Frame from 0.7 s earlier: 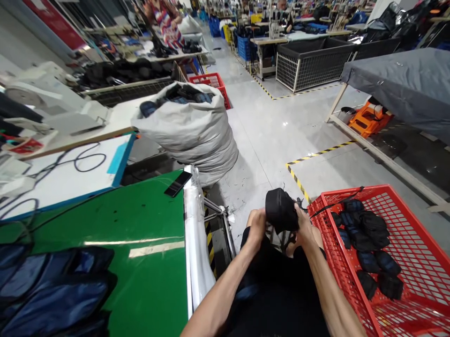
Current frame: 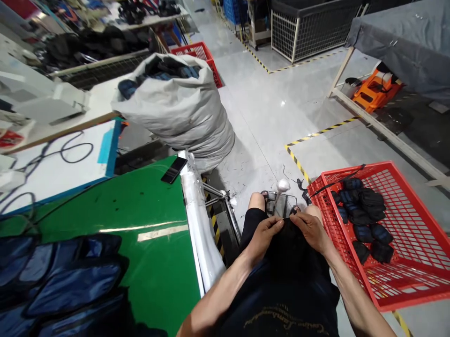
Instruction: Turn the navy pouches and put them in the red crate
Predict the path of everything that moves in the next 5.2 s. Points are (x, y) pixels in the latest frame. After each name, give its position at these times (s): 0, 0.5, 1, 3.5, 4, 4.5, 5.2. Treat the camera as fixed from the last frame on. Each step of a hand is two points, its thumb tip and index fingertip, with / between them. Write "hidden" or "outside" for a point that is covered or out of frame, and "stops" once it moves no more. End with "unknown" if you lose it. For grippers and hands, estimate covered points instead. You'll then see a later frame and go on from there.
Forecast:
navy fabric pouch: (287, 239) (285, 248) (284, 243) hidden hidden hidden hidden
navy fabric pouch: (76, 286) (76, 286) (76, 286) (76, 286) (86, 285) (207, 229) (269, 222)
left hand: (284, 221)/(283, 228) (275, 222)/(271, 232) (266, 222)/(263, 233) (214, 219)/(216, 208) (76, 280)/(70, 277) (181, 231)/(176, 233) (270, 226)/(267, 236)
right hand: (291, 215)/(295, 228) (301, 238)/(292, 236) (312, 220)/(307, 221) unknown

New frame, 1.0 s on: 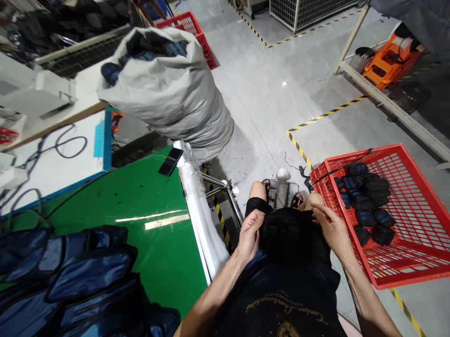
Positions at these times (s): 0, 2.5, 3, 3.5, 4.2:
navy fabric pouch: (93, 272) (93, 272) (97, 273) (206, 221) (269, 213)
left hand: (265, 214)/(262, 225) (214, 210)/(215, 199) (87, 268)/(80, 266) (179, 224)/(175, 226) (270, 217)/(267, 227)

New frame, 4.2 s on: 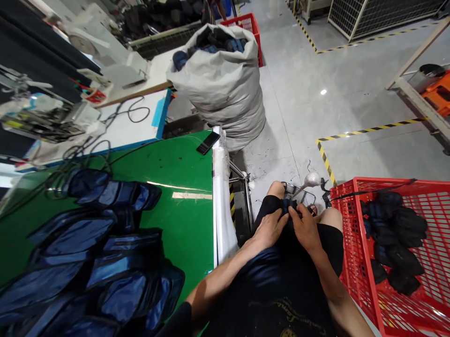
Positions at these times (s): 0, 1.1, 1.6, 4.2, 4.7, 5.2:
navy fabric pouch: (288, 212) (305, 172) (312, 177) (306, 190) (315, 181) (313, 224)
left hand: (289, 215)/(283, 224) (282, 168)/(281, 169) (299, 163)/(298, 175) (300, 186)/(298, 194) (292, 166)/(291, 175) (306, 212)/(308, 205)
right hand: (291, 206)/(295, 217) (303, 180)/(296, 181) (332, 165)/(326, 171) unknown

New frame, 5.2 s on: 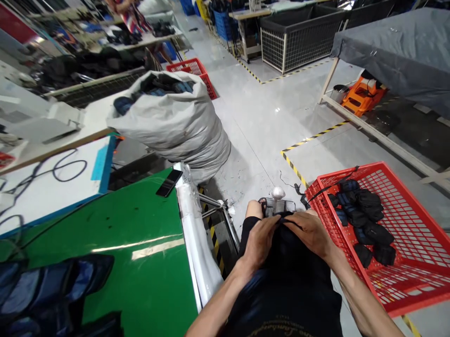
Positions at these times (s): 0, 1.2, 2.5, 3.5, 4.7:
navy fabric pouch: (285, 238) (288, 253) (290, 252) hidden hidden
navy fabric pouch: hidden hidden hidden outside (115, 289)
left hand: (279, 227)/(280, 220) (275, 238)/(267, 250) (273, 234)/(286, 228) (276, 250)/(276, 246) (124, 295)/(105, 288)
right hand: (284, 223)/(280, 223) (304, 234)/(300, 240) (304, 237)/(297, 235) unknown

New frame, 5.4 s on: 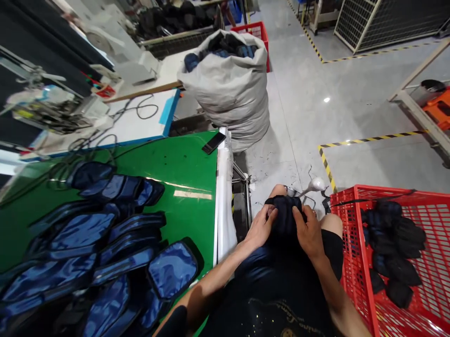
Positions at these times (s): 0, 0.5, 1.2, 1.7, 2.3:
navy fabric pouch: (285, 215) (289, 220) (299, 223) (309, 225) (324, 227)
left hand: (276, 210)/(276, 210) (285, 214)/(280, 223) (300, 211)/(292, 219) (305, 252)/(304, 253) (315, 243)/(308, 250)
right hand: (295, 208)/(297, 218) (295, 215)/(295, 223) (305, 208)/(307, 220) (326, 226)/(319, 222) (349, 227)/(341, 226)

